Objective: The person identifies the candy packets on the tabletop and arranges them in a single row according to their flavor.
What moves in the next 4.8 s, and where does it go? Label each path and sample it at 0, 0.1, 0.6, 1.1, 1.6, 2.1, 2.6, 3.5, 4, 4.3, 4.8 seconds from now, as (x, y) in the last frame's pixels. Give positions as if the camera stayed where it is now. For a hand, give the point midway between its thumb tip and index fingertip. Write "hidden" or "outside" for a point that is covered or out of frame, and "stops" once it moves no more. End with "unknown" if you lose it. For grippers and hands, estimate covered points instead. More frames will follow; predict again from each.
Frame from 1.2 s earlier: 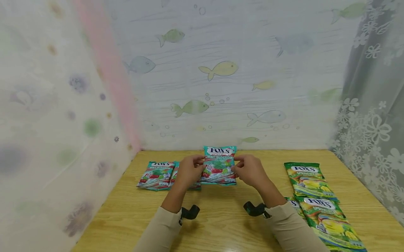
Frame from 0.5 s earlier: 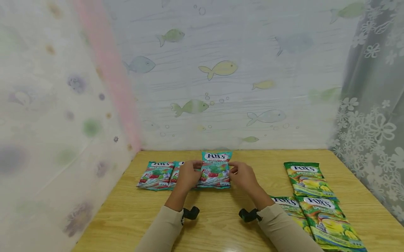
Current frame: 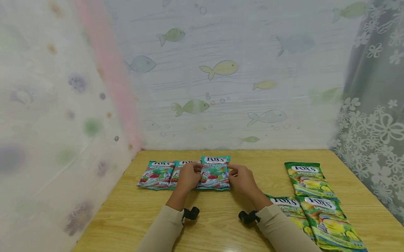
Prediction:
left hand: (201, 170) (201, 171) (202, 172) (201, 173) (201, 173) (200, 174) (198, 174) (197, 174) (198, 174) (201, 172) (219, 174)
right hand: (225, 171) (225, 170) (225, 172) (225, 174) (224, 175) (222, 176) (221, 176) (220, 178) (220, 178) (221, 175) (237, 174)

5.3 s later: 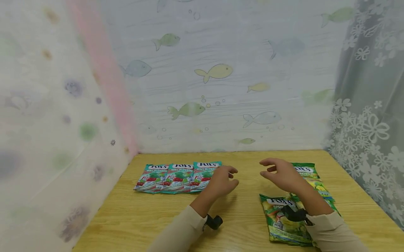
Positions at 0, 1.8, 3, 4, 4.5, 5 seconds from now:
green Fox's spring tea candy packet: (308, 180) (304, 179) (304, 178) (299, 170) (292, 168) (282, 166)
left hand: (237, 176) (291, 188) (296, 181) (291, 174) (283, 170) (270, 167)
right hand: (257, 168) (314, 173) (313, 169) (307, 160) (300, 159) (288, 159)

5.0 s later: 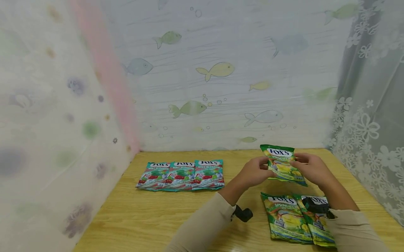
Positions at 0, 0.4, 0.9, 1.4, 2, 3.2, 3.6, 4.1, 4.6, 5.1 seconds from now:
green Fox's spring tea candy packet: (283, 165) (275, 164) (267, 164) (257, 165) (247, 167) (239, 173) stops
left hand: (272, 165) (264, 165) (253, 165) (243, 166) (232, 169) (226, 176) stops
right hand: (289, 157) (282, 157) (273, 158) (266, 160) (254, 163) (247, 170) (246, 175) stops

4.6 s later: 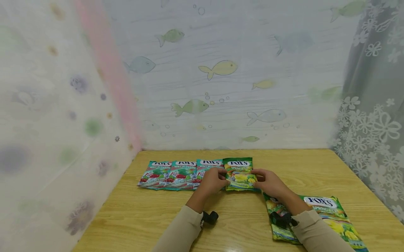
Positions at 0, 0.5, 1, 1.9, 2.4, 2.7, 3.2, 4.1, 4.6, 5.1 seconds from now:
left hand: (227, 177) (228, 178) (228, 178) (236, 174) (253, 186) (261, 199) (269, 206) (261, 205) (261, 210) (263, 216)
right hand: (249, 178) (249, 178) (249, 178) (252, 172) (270, 181) (284, 190) (288, 195) (278, 196) (286, 196) (287, 204)

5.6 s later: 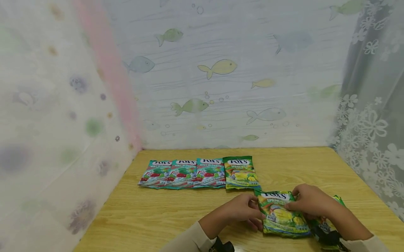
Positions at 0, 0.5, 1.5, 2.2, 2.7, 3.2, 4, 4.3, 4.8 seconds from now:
green Fox's spring tea candy packet: (280, 212) (281, 206) (280, 175) (277, 166) (273, 169) (271, 172) (271, 175) stops
left hand: (261, 207) (261, 202) (264, 174) (261, 168) (258, 173) (258, 176) (259, 179) stops
right hand: (286, 201) (287, 193) (290, 168) (286, 163) (283, 166) (281, 170) (280, 174) stops

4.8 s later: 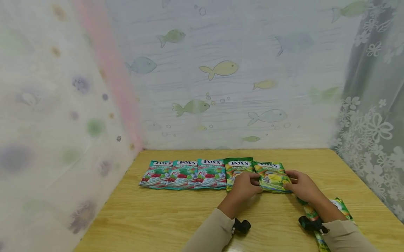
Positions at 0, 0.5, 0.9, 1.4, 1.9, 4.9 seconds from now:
green Fox's spring tea candy packet: (329, 223) (329, 223) (329, 223) (329, 223) (329, 223) (325, 205)
left hand: (260, 182) (260, 181) (260, 181) (259, 182) (259, 182) (306, 203)

